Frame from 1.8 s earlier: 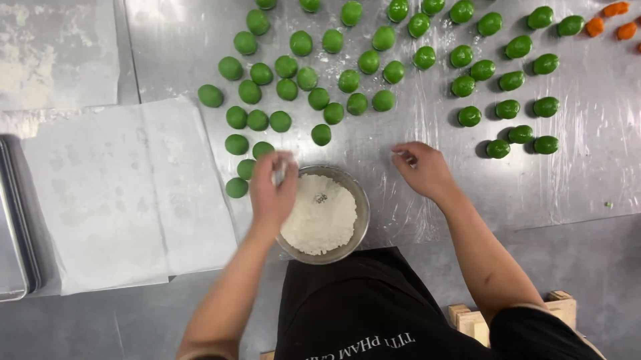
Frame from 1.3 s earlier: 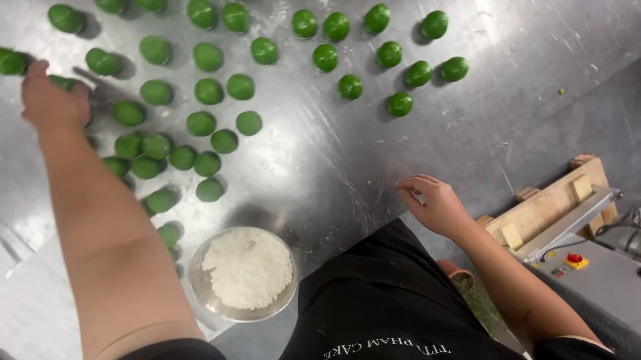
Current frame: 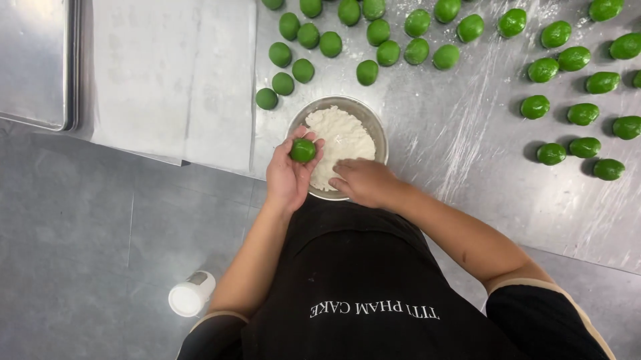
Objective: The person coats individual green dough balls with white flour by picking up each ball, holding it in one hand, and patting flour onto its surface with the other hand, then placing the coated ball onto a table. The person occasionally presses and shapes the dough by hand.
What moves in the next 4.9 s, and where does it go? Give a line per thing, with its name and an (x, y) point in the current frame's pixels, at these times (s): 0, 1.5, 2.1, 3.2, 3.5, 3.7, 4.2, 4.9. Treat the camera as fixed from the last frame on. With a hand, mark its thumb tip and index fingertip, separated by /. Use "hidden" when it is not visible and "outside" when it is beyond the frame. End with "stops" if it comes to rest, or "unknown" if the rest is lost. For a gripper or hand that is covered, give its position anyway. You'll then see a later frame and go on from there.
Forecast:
green dough ball: (302, 150) (321, 137) (335, 138) (333, 134) (324, 130) (323, 131) (349, 139) (340, 149)
left hand: (287, 141)/(304, 130) (312, 132)/(324, 128) (340, 145)/(330, 125) (340, 144)/(324, 122) (318, 131)/(323, 118) (315, 130)/(322, 122) (343, 139)/(334, 114) (319, 132)/(341, 117)
right hand: (332, 182)/(336, 169) (340, 194)/(348, 187) (356, 164)/(348, 130) (363, 170)/(351, 133) (352, 182)/(350, 170) (353, 173)/(345, 164) (356, 131)/(349, 118) (349, 148)/(341, 122)

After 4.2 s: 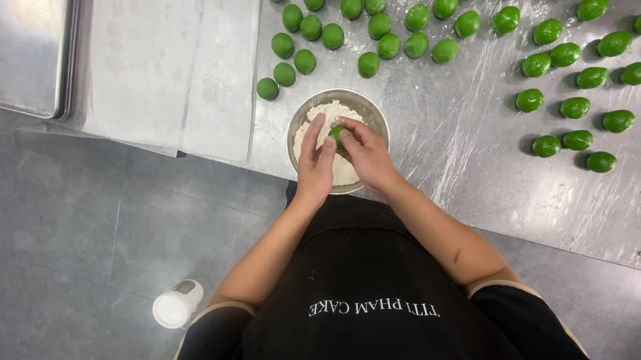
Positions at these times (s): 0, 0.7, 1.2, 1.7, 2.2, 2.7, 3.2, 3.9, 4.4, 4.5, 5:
green dough ball: (338, 138) (330, 146) (304, 138) (318, 134) (333, 149) (333, 139) (333, 143) (333, 147) (351, 125) (364, 122) (331, 152)
left hand: (331, 139)/(322, 116) (307, 134)/(329, 120) (285, 132)/(308, 126) (320, 140)/(312, 121) (316, 131)/(337, 120) (311, 125)/(335, 117) (325, 136)/(342, 119) (319, 130)/(333, 121) (327, 135)/(335, 114) (322, 133)/(328, 109) (327, 131)/(355, 120)
right hand: (344, 133)/(336, 122) (337, 149)/(329, 124) (337, 169)/(338, 170) (333, 152)/(331, 124) (334, 156)/(331, 131) (333, 147)/(329, 121) (325, 144)/(316, 122) (380, 106)/(370, 116) (358, 106)/(340, 96) (370, 102)/(348, 99) (328, 135)/(315, 118)

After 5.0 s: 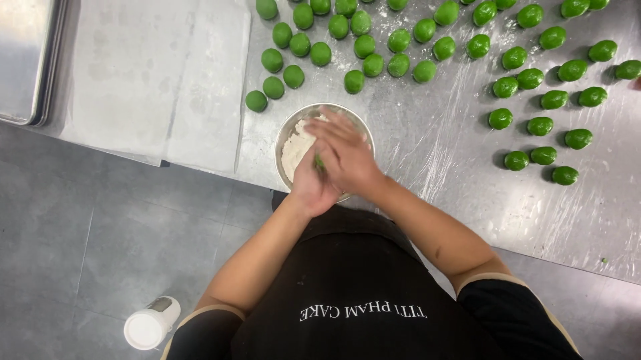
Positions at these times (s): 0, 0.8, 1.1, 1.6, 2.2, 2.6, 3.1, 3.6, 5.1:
green dough ball: (320, 161) (360, 130) (394, 111) (383, 90) stops
green dough ball: hidden hidden hidden outside outside (299, 135) (294, 146) (313, 141) (322, 139)
left hand: (318, 140)/(344, 131) (322, 138)/(337, 122) (281, 134)/(286, 127) (277, 141)/(280, 137) (289, 118)/(295, 109) (289, 122)/(302, 125) (280, 142)/(294, 134) (307, 144)/(310, 130) (310, 138)/(319, 129)
right hand: (319, 144)/(306, 127) (378, 108)/(353, 110) (380, 113)/(394, 97) outside outside (343, 146)/(340, 137) (336, 200)/(338, 175) (326, 169)/(326, 133) (326, 155)/(326, 133)

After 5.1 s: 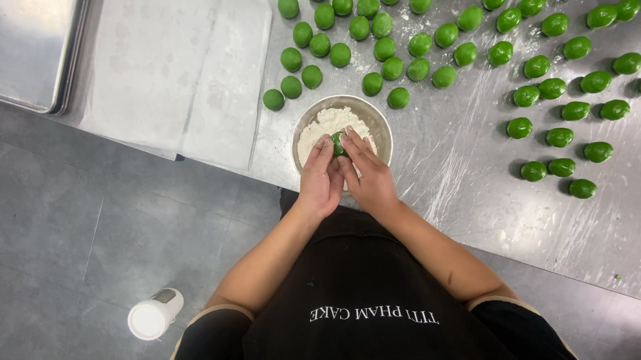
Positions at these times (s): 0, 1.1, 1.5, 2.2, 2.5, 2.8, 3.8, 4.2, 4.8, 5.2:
green dough ball: (339, 144) (328, 161) (320, 148) (339, 152) (331, 155) (347, 147) (341, 152) (338, 154) (330, 169) (315, 142)
left hand: (325, 143)/(334, 134) (317, 135)/(343, 125) (308, 147)/(319, 126) (332, 145)/(336, 128) (320, 138)/(339, 132) (322, 139)/(341, 127) (324, 154)/(346, 145) (315, 138)/(340, 121) (323, 150)/(343, 139) (303, 116)/(326, 101)
right hand: (341, 160)/(342, 138) (334, 170)/(331, 142) (341, 180)/(339, 173) (340, 175)/(341, 136) (338, 169)/(336, 146) (338, 162)/(333, 139) (324, 171)/(315, 153) (334, 151)/(328, 128) (327, 174)/(326, 136) (310, 157)/(316, 120)

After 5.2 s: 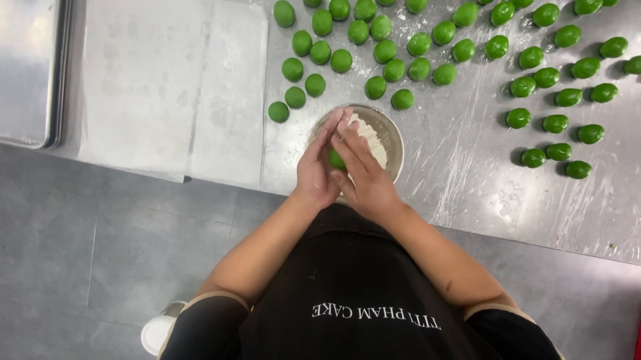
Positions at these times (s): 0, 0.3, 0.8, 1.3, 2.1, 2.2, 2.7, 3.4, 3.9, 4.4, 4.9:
green dough ball: (338, 158) (329, 147) (394, 105) (433, 102) stops
green dough ball: outside outside outside outside outside outside (311, 128) (338, 129) (342, 123) (331, 119) (335, 126)
left hand: (321, 132)/(341, 113) (322, 125)/(344, 123) (319, 107)/(334, 102) (307, 124)/(314, 119) (302, 123)/(311, 120) (303, 107)/(317, 103) (300, 121)/(316, 114) (329, 123)/(339, 117) (347, 130)/(341, 112) (335, 125)/(331, 102) (340, 129)/(337, 112)
right hand: (335, 175)/(340, 138) (326, 151)/(330, 121) (375, 107)/(401, 83) (413, 31)/(423, 17) outside (401, 4)/outside (339, 169)/(348, 150) (347, 154)/(343, 128) (364, 144)/(370, 124) (341, 163)/(336, 144) (352, 151)/(350, 125)

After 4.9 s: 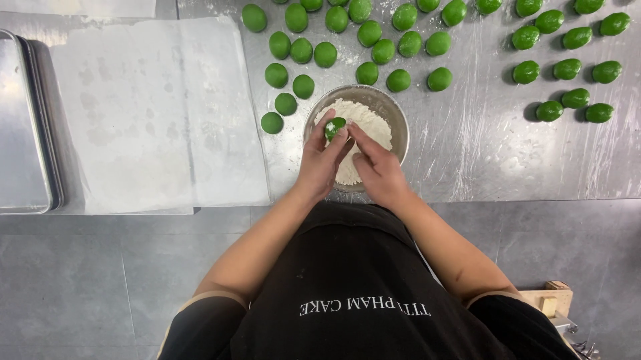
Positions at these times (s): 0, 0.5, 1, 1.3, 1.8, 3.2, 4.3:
green dough ball: (335, 129) (339, 131) (324, 131) (334, 137) (329, 131) (328, 130) (340, 155)
left hand: (341, 133)/(335, 113) (328, 130)/(323, 119) (333, 144)/(320, 113) (342, 150)/(335, 120) (324, 128)/(327, 116) (325, 128)/(321, 113) (326, 129)/(357, 129)
right hand: (358, 156)/(352, 128) (350, 160)/(354, 118) (359, 167)/(342, 153) (362, 161)/(347, 134) (344, 155)/(345, 131) (351, 155)/(344, 130) (335, 162)/(335, 139)

